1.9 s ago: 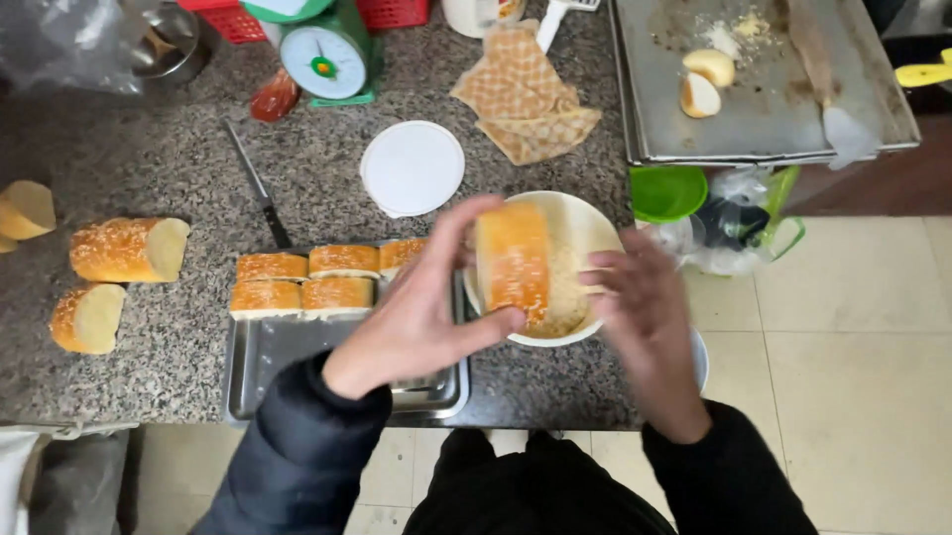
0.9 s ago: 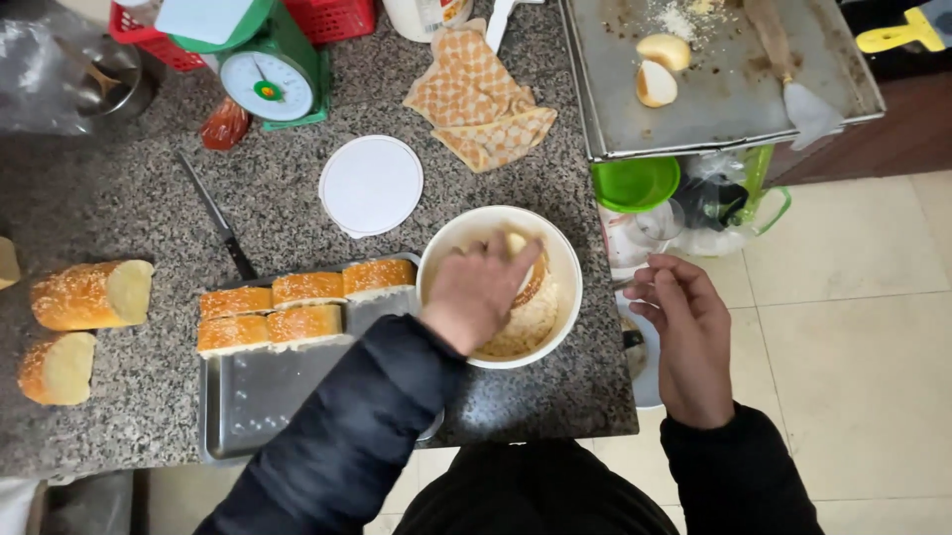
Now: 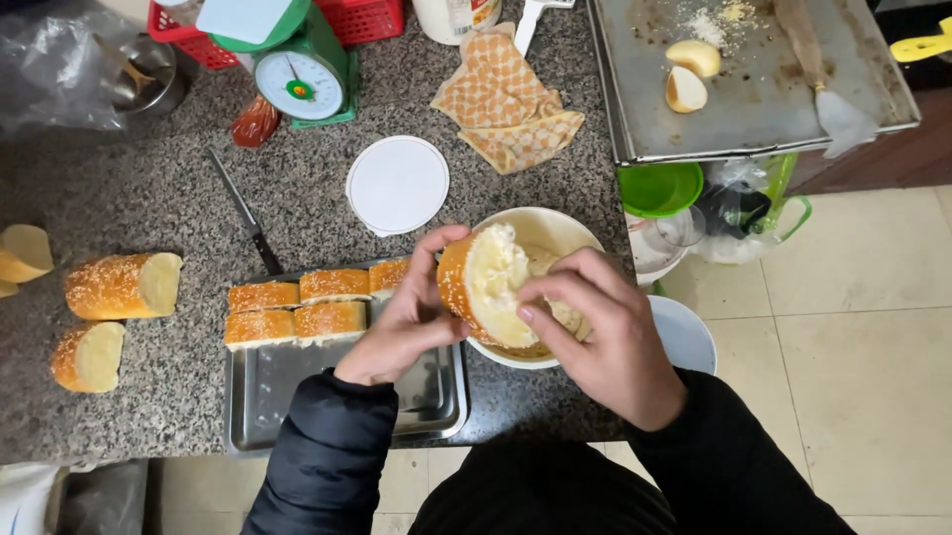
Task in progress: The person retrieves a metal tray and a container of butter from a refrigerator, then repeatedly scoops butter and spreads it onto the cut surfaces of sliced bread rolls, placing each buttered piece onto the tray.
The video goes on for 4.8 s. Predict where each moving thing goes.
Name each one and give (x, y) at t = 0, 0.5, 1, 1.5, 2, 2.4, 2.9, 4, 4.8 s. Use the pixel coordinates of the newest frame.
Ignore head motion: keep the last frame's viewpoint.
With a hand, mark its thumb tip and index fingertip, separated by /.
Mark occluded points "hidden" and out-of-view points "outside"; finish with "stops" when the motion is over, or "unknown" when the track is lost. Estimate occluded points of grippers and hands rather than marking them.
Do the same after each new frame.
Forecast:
sesame bread slice: (485, 285) (469, 281) (489, 309) (483, 305) (485, 308) (485, 273) (561, 307) (543, 281) (477, 279)
left hand: (464, 331)/(461, 233) (445, 334)/(441, 236) (460, 353)/(465, 249) (457, 350)/(457, 246) (468, 348)/(469, 254) (472, 330)/(441, 223) (564, 384)/(569, 214) (531, 321)/(555, 268) (457, 320)/(459, 226)
right hand: (527, 306)/(520, 298) (560, 309)/(549, 307) (550, 266)/(542, 263) (539, 297)/(566, 255) (497, 314)/(553, 218) (520, 343)/(554, 268) (586, 323)/(585, 249) (674, 259)/(660, 250) (582, 283)/(575, 258)

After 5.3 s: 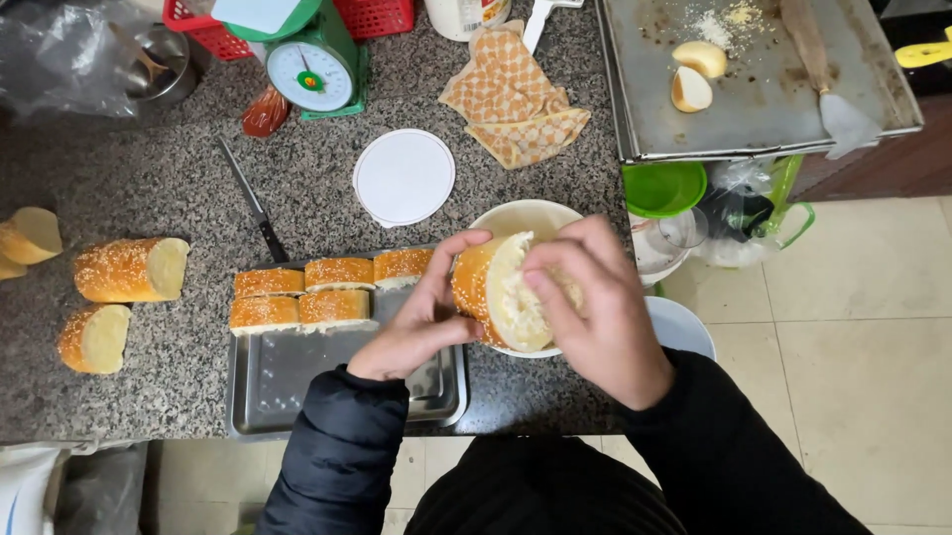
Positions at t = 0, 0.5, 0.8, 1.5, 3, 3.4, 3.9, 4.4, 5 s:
sesame bread slice: (498, 290) (494, 300) (497, 303) (492, 304) (380, 370) (361, 357) (408, 304) (407, 301) (396, 297)
left hand: (475, 331)/(481, 235) (469, 337)/(474, 244) (466, 338)/(473, 246) (464, 339)/(468, 246) (349, 411)/(331, 320) (344, 379)/(317, 350) (384, 338)/(368, 309) (382, 338)/(369, 309) (141, 309)/(164, 316)
right hand: (540, 270)/(529, 268) (543, 303)/(534, 290) (574, 274)/(566, 278) (537, 299)/(533, 299) (465, 318)/(458, 300) (398, 374)/(407, 357) (437, 298)/(457, 300) (441, 291)/(460, 296) (364, 279)/(368, 259)

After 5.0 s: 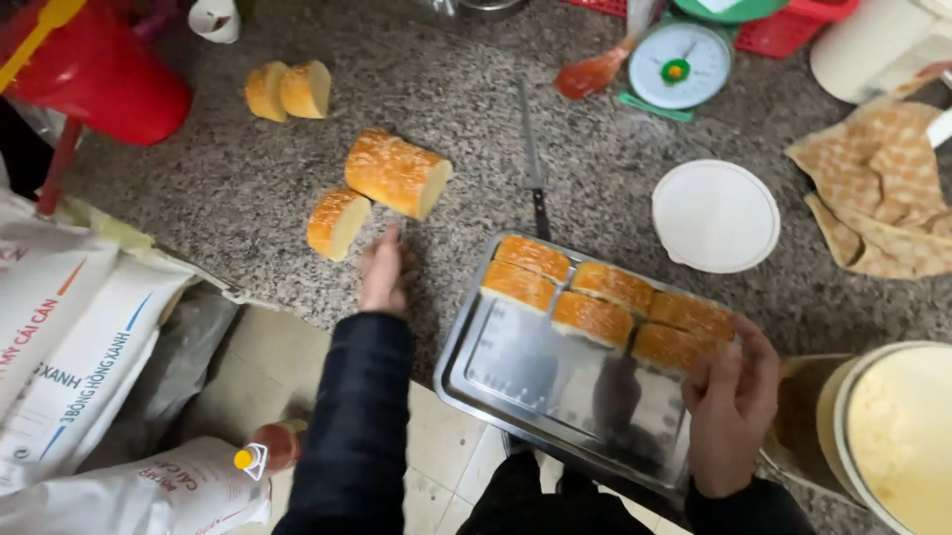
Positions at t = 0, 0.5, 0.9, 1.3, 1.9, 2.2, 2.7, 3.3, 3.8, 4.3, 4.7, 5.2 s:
sesame bread slice: (418, 183) (421, 176) (452, 189) (708, 380) outside (855, 432) (901, 421) outside (946, 448) (933, 444) outside outside
left hand: (395, 219)/(401, 233) (417, 170)/(415, 202) (456, 180)/(415, 186) (697, 360)/(680, 312) (942, 511)/outside (822, 457)/(913, 412) (857, 456)/(937, 412) (915, 490)/outside (893, 480)/(943, 371) (899, 491)/(923, 371) (919, 512)/outside (932, 526)/outside
right hand: (734, 348)/(735, 323) (713, 369)/(721, 341) (718, 380)/(716, 351) (727, 456)/(794, 360) outside outside outside outside outside outside outside outside

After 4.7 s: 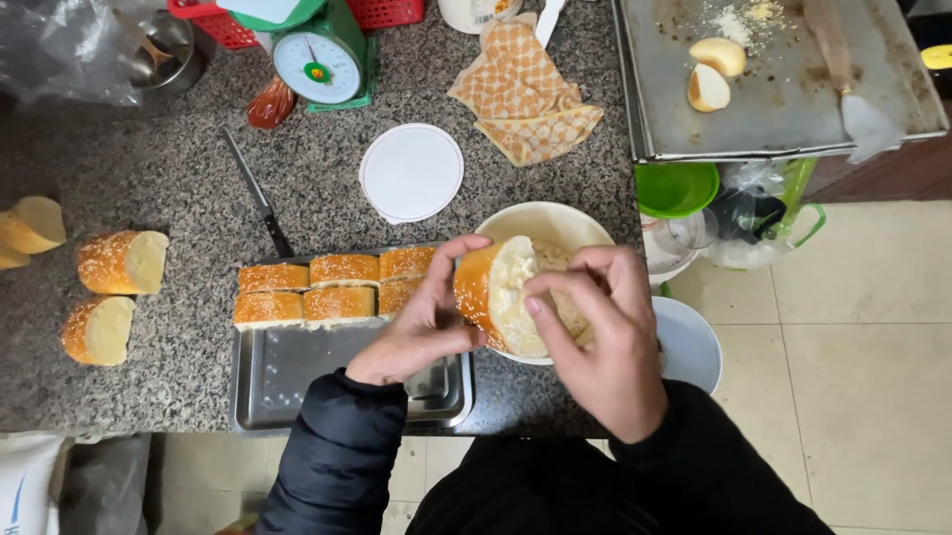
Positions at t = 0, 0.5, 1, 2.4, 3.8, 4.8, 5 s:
sesame bread slice: (500, 296) (508, 306) (514, 312) (576, 290) (541, 280) (503, 294) (506, 299)
left hand: (482, 341)/(487, 243) (483, 347)/(491, 252) (494, 355)/(499, 255) (565, 346)/(610, 241) (529, 322)/(562, 257) (492, 340)/(488, 229) (491, 347)/(491, 237)
right hand: (529, 301)/(526, 286) (552, 298)/(555, 290) (549, 299)/(583, 273) (638, 285)/(639, 231) (684, 255)/(668, 260) (569, 290)/(549, 288) (557, 297)/(535, 272)

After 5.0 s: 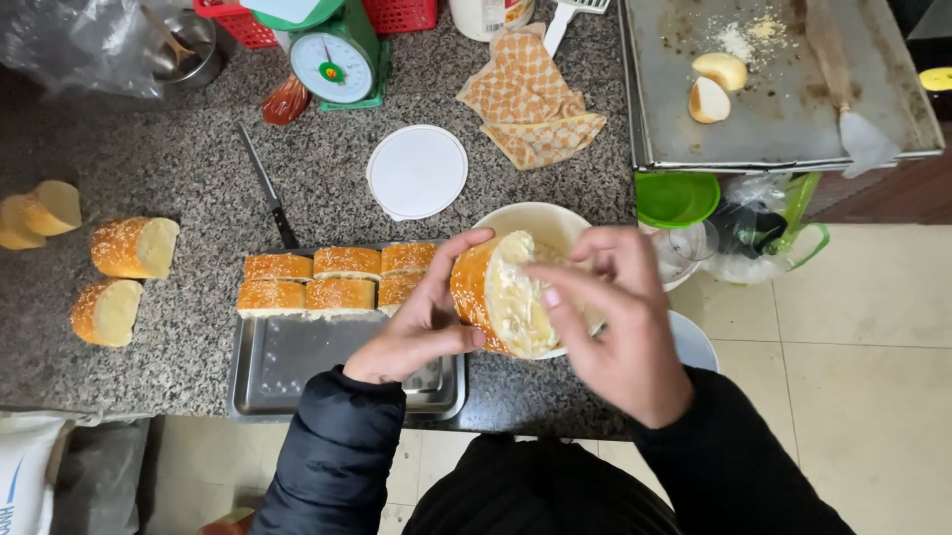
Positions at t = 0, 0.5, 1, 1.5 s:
sesame bread slice: (503, 293) (491, 299) (311, 340) (270, 351)
left hand: (487, 338)/(492, 232) (470, 345)/(464, 240) (309, 378)/(262, 323) (236, 372)/(238, 354)
right hand: (552, 291)/(532, 266) (573, 307)/(539, 265) (404, 367)/(405, 330) (298, 356)/(320, 344)

